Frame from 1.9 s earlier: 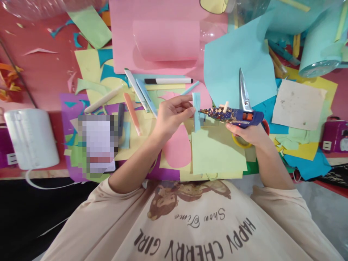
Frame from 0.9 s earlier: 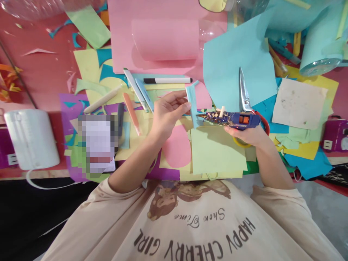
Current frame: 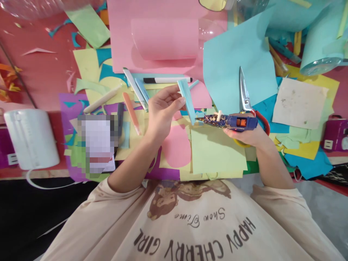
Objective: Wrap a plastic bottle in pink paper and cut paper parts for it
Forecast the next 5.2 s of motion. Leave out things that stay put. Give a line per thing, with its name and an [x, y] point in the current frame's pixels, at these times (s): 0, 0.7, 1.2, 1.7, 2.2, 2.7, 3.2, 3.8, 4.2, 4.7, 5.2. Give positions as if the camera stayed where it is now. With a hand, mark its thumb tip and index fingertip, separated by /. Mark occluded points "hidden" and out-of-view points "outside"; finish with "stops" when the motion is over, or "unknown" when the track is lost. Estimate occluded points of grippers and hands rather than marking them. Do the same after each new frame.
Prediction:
dark blue hot glue gun: [233, 121] [238, 117] [315, 102] [311, 104] [305, 106] stops
folded light blue paper strip: [187, 101] [185, 98] [188, 101] [191, 104] [193, 105] [195, 106] [195, 105] [192, 104] [192, 104] [200, 107] [202, 112]
left hand: [187, 99]/[183, 89] [182, 96]/[179, 85] [186, 98]/[182, 89] [189, 102]/[185, 94] [194, 106]/[188, 99] [195, 107]/[186, 102] [195, 106]/[184, 101] [192, 102]/[182, 99] [192, 103]/[182, 99] [197, 109]/[186, 106] [200, 116]/[193, 104]
right hand: [223, 130]/[228, 131] [227, 127]/[231, 122] [308, 102]/[311, 109] [273, 98]/[281, 83] [198, 115]/[204, 113] [200, 123]/[204, 112] [201, 120]/[207, 108] [219, 100]/[215, 104] [218, 104]/[214, 102] [207, 113]/[209, 113] [209, 111]/[210, 116]

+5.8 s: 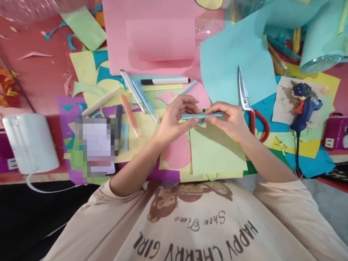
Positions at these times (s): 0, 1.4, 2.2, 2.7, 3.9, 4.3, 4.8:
folded light blue paper strip: [202, 115] [203, 109] [197, 110] [196, 109] [198, 111] [193, 103] [187, 97]
left hand: [201, 119]/[199, 106] [198, 109]/[199, 107] [199, 112]/[191, 87] [198, 113]/[189, 81] [200, 111]/[200, 108] [194, 106]/[193, 101] [186, 99]/[186, 96]
right hand: [204, 118]/[206, 117] [208, 113]/[207, 106] [207, 115]/[211, 107] [210, 112]/[211, 112] [212, 112]/[205, 111] [240, 86]/[234, 100] [234, 96]/[226, 96]

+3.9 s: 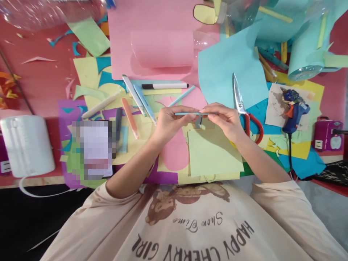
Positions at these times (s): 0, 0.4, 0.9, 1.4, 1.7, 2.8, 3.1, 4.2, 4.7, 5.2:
dark blue hot glue gun: [294, 109] [294, 109] [294, 109] [294, 109] [294, 109] [294, 109] [294, 109] [302, 107] [333, 107] [254, 97]
folded light blue paper strip: [196, 114] [191, 106] [186, 100] [198, 113] [200, 106] [205, 144] stops
pink rounded paper cutout: [190, 101] [190, 101] [190, 101] [190, 101] [190, 101] [192, 104] [192, 112] [193, 126] [194, 129] [196, 123]
left hand: [198, 114]/[198, 112] [192, 109]/[191, 105] [185, 103]/[185, 100] [201, 117]/[198, 113] [193, 111]/[191, 107] [189, 109]/[191, 110] [171, 102]/[184, 106] [192, 111]/[182, 123] [193, 113]/[187, 125] [195, 115]/[187, 123]
right hand: [209, 115]/[202, 114] [234, 91]/[229, 104] [229, 100]/[222, 100] [212, 109]/[214, 106] [218, 103]/[219, 104] [207, 114]/[204, 99] [206, 116]/[207, 119] [291, 120]/[300, 123] [306, 117]/[318, 112] [237, 111]/[235, 114]

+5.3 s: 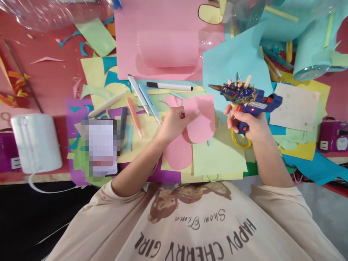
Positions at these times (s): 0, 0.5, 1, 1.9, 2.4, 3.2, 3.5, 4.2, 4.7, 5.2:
dark blue hot glue gun: [251, 100] [239, 110] [238, 112] [232, 115] [233, 114] [236, 112] [237, 111] [240, 109] [245, 106] [249, 103]
left hand: [198, 113]/[186, 123] [196, 113]/[186, 124] [198, 114]/[189, 126] [196, 116]/[190, 127] [197, 114]/[188, 126] [196, 111]/[186, 124] [195, 110]/[185, 124] [193, 109]/[185, 123] [191, 108]/[184, 123] [189, 106]/[182, 121]
right hand: [233, 113]/[233, 116] [224, 120]/[222, 123] [221, 121]/[221, 123] [217, 122]/[220, 128] [218, 121]/[222, 128] [220, 119]/[223, 125] [221, 119]/[227, 128] [223, 117]/[229, 125] [228, 113]/[235, 125] [232, 111]/[235, 118]

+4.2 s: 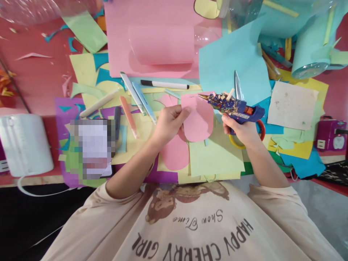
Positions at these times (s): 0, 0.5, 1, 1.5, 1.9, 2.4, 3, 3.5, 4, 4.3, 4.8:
dark blue hot glue gun: [238, 109] [243, 107] [247, 103] [243, 106] [239, 110] [244, 104] [247, 104] [247, 103] [298, 99] [301, 112] [293, 114]
pink rounded paper cutout: [197, 117] [196, 117] [194, 115] [196, 116] [197, 119] [194, 115] [194, 114] [194, 114] [186, 107] [188, 109] [189, 109]
left hand: [190, 109]/[182, 123] [187, 108]/[180, 123] [185, 106]/[178, 121] [188, 107]/[179, 121] [190, 109]/[178, 123] [184, 107]/[176, 121] [186, 105]/[174, 120] [188, 104]/[175, 121] [178, 94]/[169, 115] [180, 96]/[172, 116] [182, 97]/[171, 116]
right hand: [220, 117]/[226, 125] [225, 113]/[233, 125] [229, 111]/[233, 118] [225, 114]/[228, 119] [223, 117]/[228, 124] [227, 113]/[232, 121] [229, 113]/[233, 119] [230, 112]/[234, 119] [278, 105]/[283, 107] [279, 124]/[303, 118] [263, 116]/[262, 115]

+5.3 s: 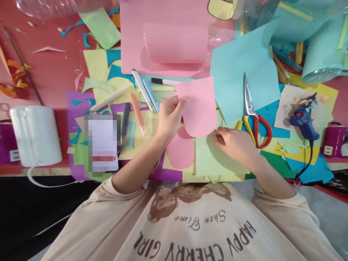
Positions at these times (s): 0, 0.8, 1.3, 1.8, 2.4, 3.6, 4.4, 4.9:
folded light blue paper strip: [214, 133] [228, 90] [220, 98] [214, 106] [216, 105] [214, 116] [216, 114] [216, 114]
pink rounded paper cutout: [197, 107] [209, 124] [210, 127] [211, 128] [211, 128] [208, 134] [210, 133] [211, 135]
left hand: [191, 95]/[181, 113] [207, 111]/[206, 110] [204, 117]/[206, 110] [208, 118]/[208, 113] [207, 119]/[205, 115] [214, 121]/[211, 114] [209, 120]/[205, 95] [210, 117]/[206, 100]
right hand: [217, 137]/[219, 140] [238, 100]/[236, 98] [234, 106]/[230, 106] [228, 109]/[224, 109] [227, 110]/[230, 108] [216, 118]/[216, 118] [219, 117]/[219, 117] [220, 117]/[218, 115]

